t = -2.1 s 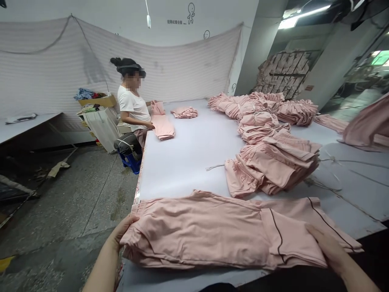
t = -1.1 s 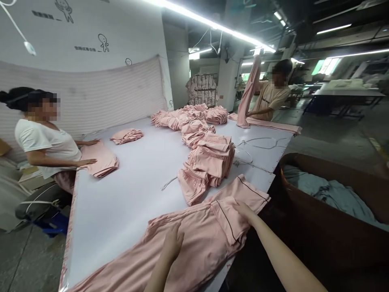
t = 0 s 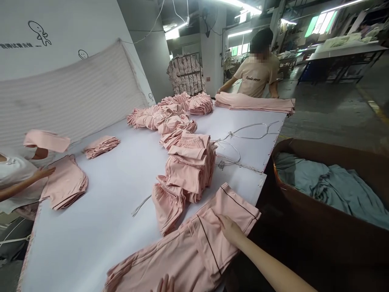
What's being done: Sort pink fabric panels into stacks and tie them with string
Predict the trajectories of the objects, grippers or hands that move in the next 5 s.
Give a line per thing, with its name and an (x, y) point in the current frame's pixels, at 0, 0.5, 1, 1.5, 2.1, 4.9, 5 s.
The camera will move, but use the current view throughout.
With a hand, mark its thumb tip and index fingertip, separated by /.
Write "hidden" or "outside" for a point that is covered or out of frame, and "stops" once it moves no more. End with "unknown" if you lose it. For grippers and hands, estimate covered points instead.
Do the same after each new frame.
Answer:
pink pants bundle with dark piping: (170, 262) (175, 270) (181, 256) (192, 244) (184, 234) (181, 288) (181, 288)
right hand: (222, 223)/(215, 215) (228, 226)/(217, 218) (206, 229)/(201, 224) (231, 196)/(228, 188) (223, 191)/(218, 192) (170, 197)/(169, 198) (164, 193)/(163, 193)

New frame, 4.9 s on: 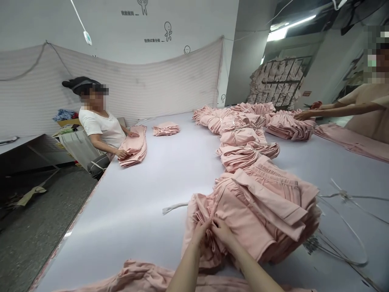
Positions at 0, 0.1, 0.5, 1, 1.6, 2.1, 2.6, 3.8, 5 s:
pink pants bundle with dark piping: (202, 227) (203, 227) (199, 226) outside outside outside outside outside (193, 291)
left hand: (210, 216)/(210, 213) (208, 212)/(209, 211) (164, 213)/(170, 205) outside outside outside (110, 291)/(123, 269) outside unknown
right hand: (210, 225)/(208, 225) (208, 220)/(206, 216) (226, 202)/(225, 199) (217, 287)/(213, 251) unknown

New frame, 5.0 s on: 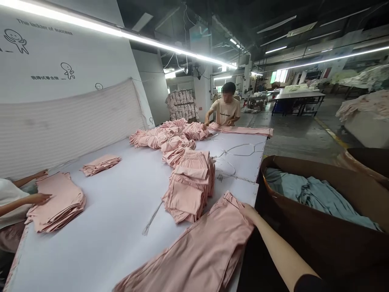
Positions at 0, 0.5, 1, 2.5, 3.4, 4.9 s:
pink pants bundle with dark piping: (185, 260) (198, 239) (228, 226) stops
pink pants bundle with dark piping: (182, 201) (182, 201) (182, 201) (185, 195) outside outside
right hand: (239, 209)/(237, 205) (245, 205)/(240, 206) (192, 223)/(186, 215) (192, 169)/(192, 172) (188, 228)/(185, 222) (194, 239)/(194, 238)

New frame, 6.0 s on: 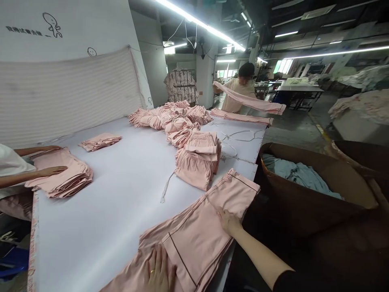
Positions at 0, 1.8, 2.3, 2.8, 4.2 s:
pink pants bundle with dark piping: (173, 247) hidden (220, 176) stops
pink pants bundle with dark piping: (193, 170) (193, 170) (193, 170) (197, 170) (180, 195)

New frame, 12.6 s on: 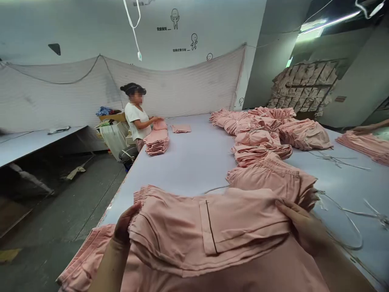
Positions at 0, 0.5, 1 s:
pink pants bundle with dark piping: (207, 230) (169, 262) (158, 265)
left hand: (142, 205)/(144, 204) (106, 231)/(117, 224) (90, 244)/(97, 232)
right hand: (274, 204)/(270, 199) (244, 238)/(244, 234) (229, 261)/(228, 264)

